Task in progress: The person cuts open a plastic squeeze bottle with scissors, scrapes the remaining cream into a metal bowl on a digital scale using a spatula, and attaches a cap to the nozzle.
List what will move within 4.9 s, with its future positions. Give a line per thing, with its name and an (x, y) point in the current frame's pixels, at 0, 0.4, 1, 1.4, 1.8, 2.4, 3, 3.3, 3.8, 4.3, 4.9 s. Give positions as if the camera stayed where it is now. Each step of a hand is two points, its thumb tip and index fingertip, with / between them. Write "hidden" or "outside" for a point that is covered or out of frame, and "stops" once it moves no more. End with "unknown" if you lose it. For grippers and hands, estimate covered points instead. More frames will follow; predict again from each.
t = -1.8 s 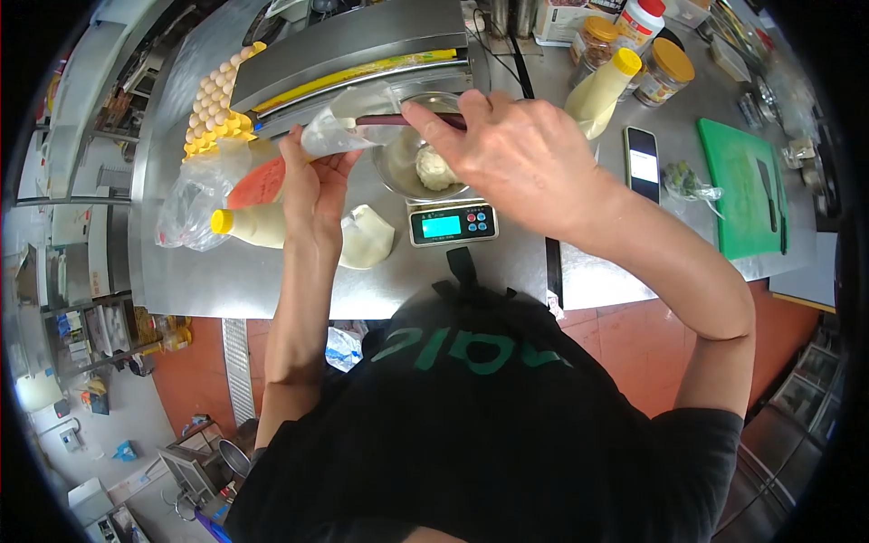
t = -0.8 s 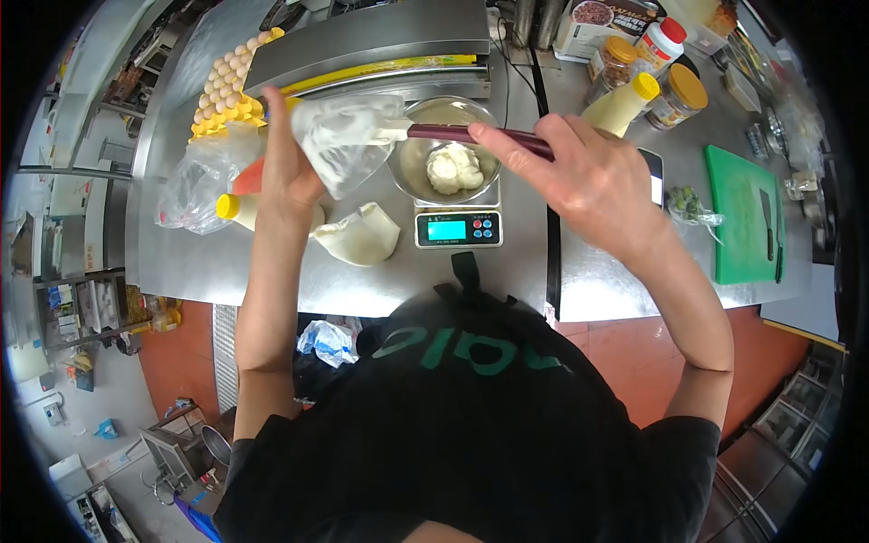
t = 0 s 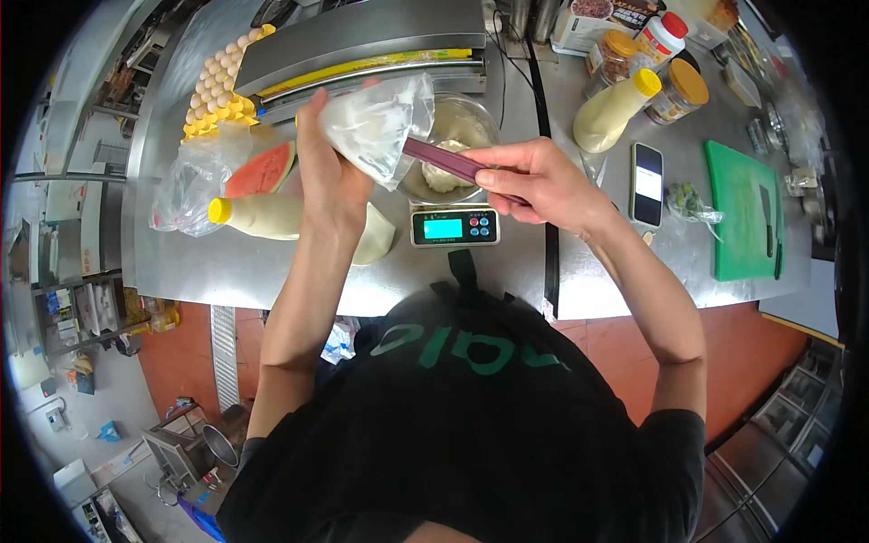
white spatula with purple handle: (418, 149) (449, 130) (449, 156) (446, 188) (495, 164) (488, 165) (442, 155) (431, 168) (436, 162) (505, 154) (482, 172)
cut bottle top with yellow cap: (376, 126) (399, 122) (404, 105) (357, 88) (323, 135) (328, 139) (374, 126) (376, 115) (379, 103) (331, 114) (331, 139)
left hand: (324, 92)/(355, 81) (346, 95)/(368, 90) (344, 71)/(374, 62) (309, 86)/(343, 76) (290, 112)/(321, 113) (299, 121)/(320, 121) (327, 105)/(359, 97) (322, 93)/(356, 85) (308, 73)/(347, 70) (292, 108)/(318, 93) (272, 212)/(257, 201)
right hand: (479, 176)/(458, 158) (524, 171)/(506, 139) (498, 202)/(473, 180) (510, 230)/(480, 203) (534, 210)/(530, 182) (535, 213)/(527, 182) (522, 198)/(499, 168) (482, 217)/(466, 197) (504, 221)/(467, 221) (551, 232)/(520, 209) (534, 212)/(523, 182)

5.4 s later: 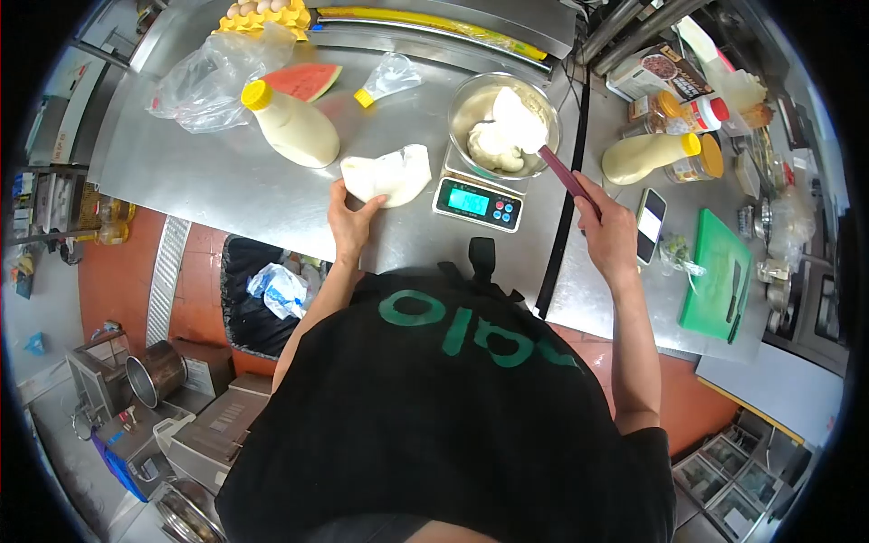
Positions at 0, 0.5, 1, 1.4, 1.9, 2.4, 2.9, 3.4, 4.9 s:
white spatula with purple handle: (545, 152) (545, 138) (517, 115) (486, 134) (548, 102) (546, 88) (536, 93) (608, 163) (593, 132)
cut bottle bottom half: (387, 176) (356, 192) (461, 235) (466, 240) (482, 231) (462, 201) (439, 189) (446, 128) (452, 145)
left hand: (384, 197)/(358, 179) (329, 199)/(334, 167) (427, 209)/(442, 173) (441, 197)/(455, 174) (421, 306)/(442, 168) (414, 252)/(418, 155) (382, 207)/(382, 141) (342, 128)/(421, 105) (384, 97)/(455, 132)
right hand: (580, 200)/(578, 176) (567, 190)/(570, 176) (532, 217)/(522, 218) (513, 237)/(510, 242) (543, 206)/(539, 207) (531, 186)/(528, 190) (513, 198)/(513, 202) (657, 232)/(658, 205) (682, 190)/(665, 143)

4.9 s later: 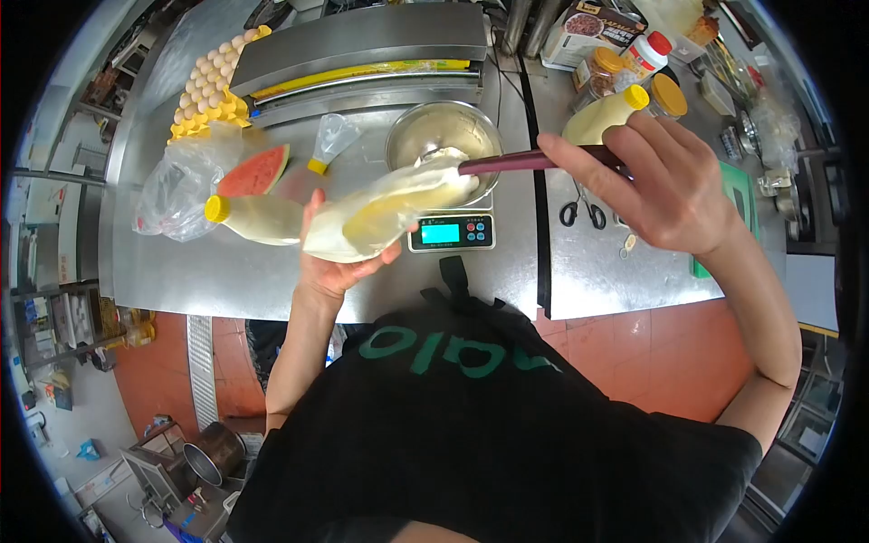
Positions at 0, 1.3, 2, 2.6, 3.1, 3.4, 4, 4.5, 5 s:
white spatula with purple handle: (475, 166) (426, 153) (438, 168) (451, 214) (465, 171) (498, 166) (485, 167) (490, 171) (497, 160)
cut bottle bottom half: (376, 213) (366, 188) (381, 188) (390, 154) (387, 132) (318, 144) (344, 152) stops
left hand: (311, 186)/(390, 186) (324, 191)/(375, 166) (315, 163)/(344, 141) (313, 118)/(336, 96) (296, 115)/(324, 88) (245, 154)/(269, 129) (315, 165)/(351, 136) (317, 163)/(354, 133) (309, 161)/(348, 131)
right hand: (604, 177)/(550, 146) (530, 163)/(481, 140) (491, 174)/(470, 154) (497, 233)/(474, 223) (509, 223)/(479, 215) (538, 205)/(532, 186) (543, 217)/(526, 188) (541, 214)/(532, 190) (548, 216)/(542, 184)

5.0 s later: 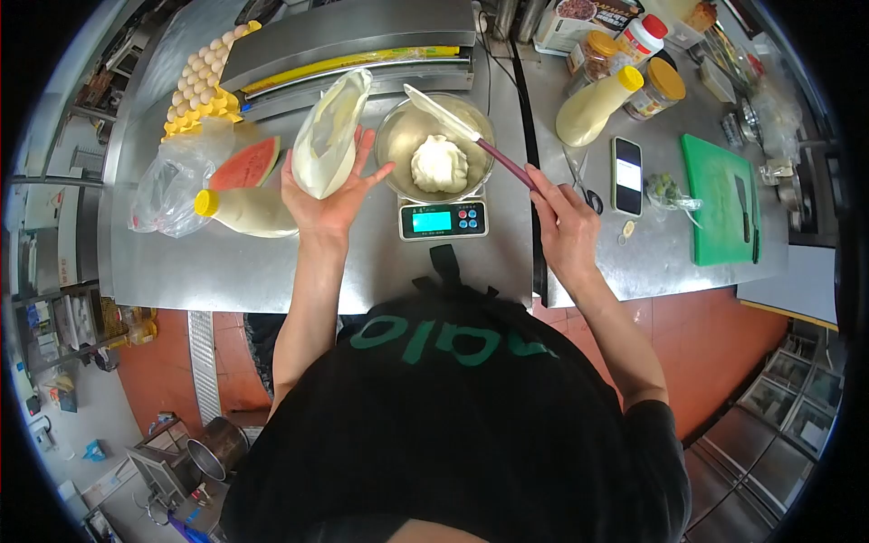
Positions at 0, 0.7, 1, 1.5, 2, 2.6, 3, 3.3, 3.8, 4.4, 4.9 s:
white spatula with purple handle: (483, 144) (482, 153) (479, 163) (494, 125) (439, 108) (431, 184) (433, 157) (483, 123) (474, 156) (484, 138) (453, 139)
cut bottle bottom half: (330, 134) (332, 136) (334, 138) (345, 144) (365, 155) (369, 134) (346, 113) (319, 132) (343, 156) (354, 161) (380, 169)
left hand: (293, 151)/(333, 120) (294, 150)/(330, 119) (292, 151)/(330, 121) (295, 136)/(338, 114) (309, 142)/(342, 120) (308, 114)/(334, 98) (275, 108)/(299, 90) (262, 143)/(281, 120) (311, 169)/(346, 137) (312, 170)/(347, 135) (324, 157)/(361, 137)
right hand: (538, 200)/(530, 167) (535, 205)/(529, 173) (529, 210)/(525, 181) (619, 176)/(574, 133) (547, 134)/(504, 99) (496, 210)/(471, 200) (501, 216)/(460, 212) (530, 194)/(503, 177) (523, 206)/(515, 178) (548, 190)/(539, 157) (581, 160)/(530, 123)

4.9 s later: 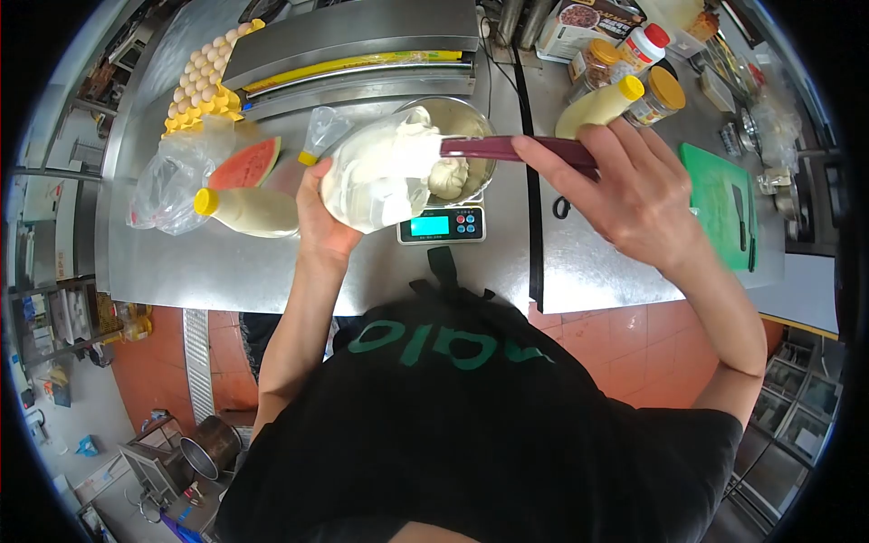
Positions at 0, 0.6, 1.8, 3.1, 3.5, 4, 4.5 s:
white spatula with purple handle: (455, 147) (440, 150) (431, 185) (447, 205) (447, 216) (431, 188) (499, 150)
cut bottle bottom half: (380, 172) (382, 182) (370, 150) (390, 150) (391, 145) (363, 141) (305, 147)
left hand: (325, 160)/(362, 141) (323, 155)/(349, 143) (297, 137)/(305, 115) (293, 112)/(344, 102) (313, 96)/(343, 84) (263, 115)/(301, 94) (233, 158)/(268, 130)
right hand: (580, 170)/(531, 133) (506, 158)/(474, 135) (472, 204)/(457, 178) (486, 226)/(470, 206) (486, 236)/(457, 242) (490, 230)/(454, 233) (546, 204)/(544, 173)

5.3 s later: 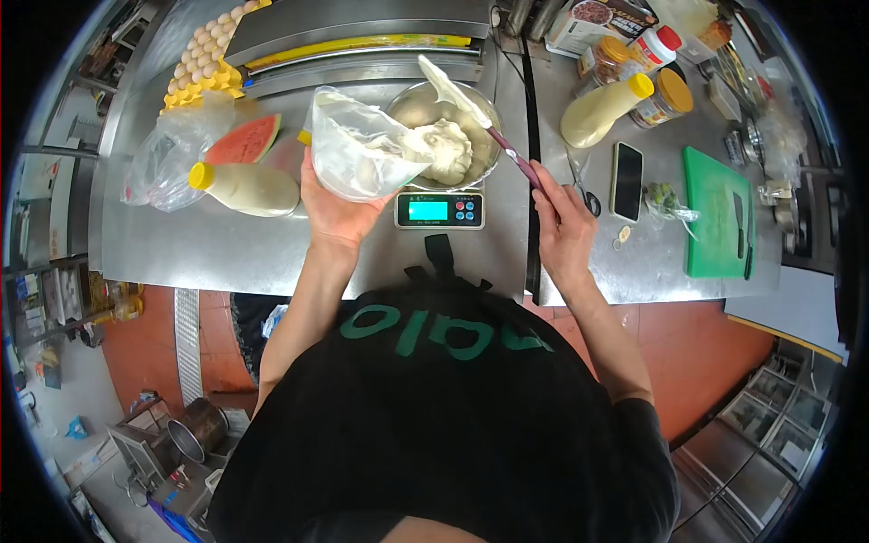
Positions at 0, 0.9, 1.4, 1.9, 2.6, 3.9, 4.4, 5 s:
white spatula with purple handle: (494, 133) (533, 123) (476, 117) (471, 138) (501, 110) (465, 109) (429, 147) (494, 119)
cut bottle bottom half: hidden (374, 131) (384, 128) (372, 120) (341, 66) (348, 119) (345, 103) (302, 86)
right hand: (536, 196)/(532, 164) (589, 198)/(589, 162) (592, 163)/(559, 122) (560, 165)/(533, 136) (559, 186)/(518, 173) (559, 149)/(543, 115) (516, 179)/(493, 175) (562, 175)/(533, 171)

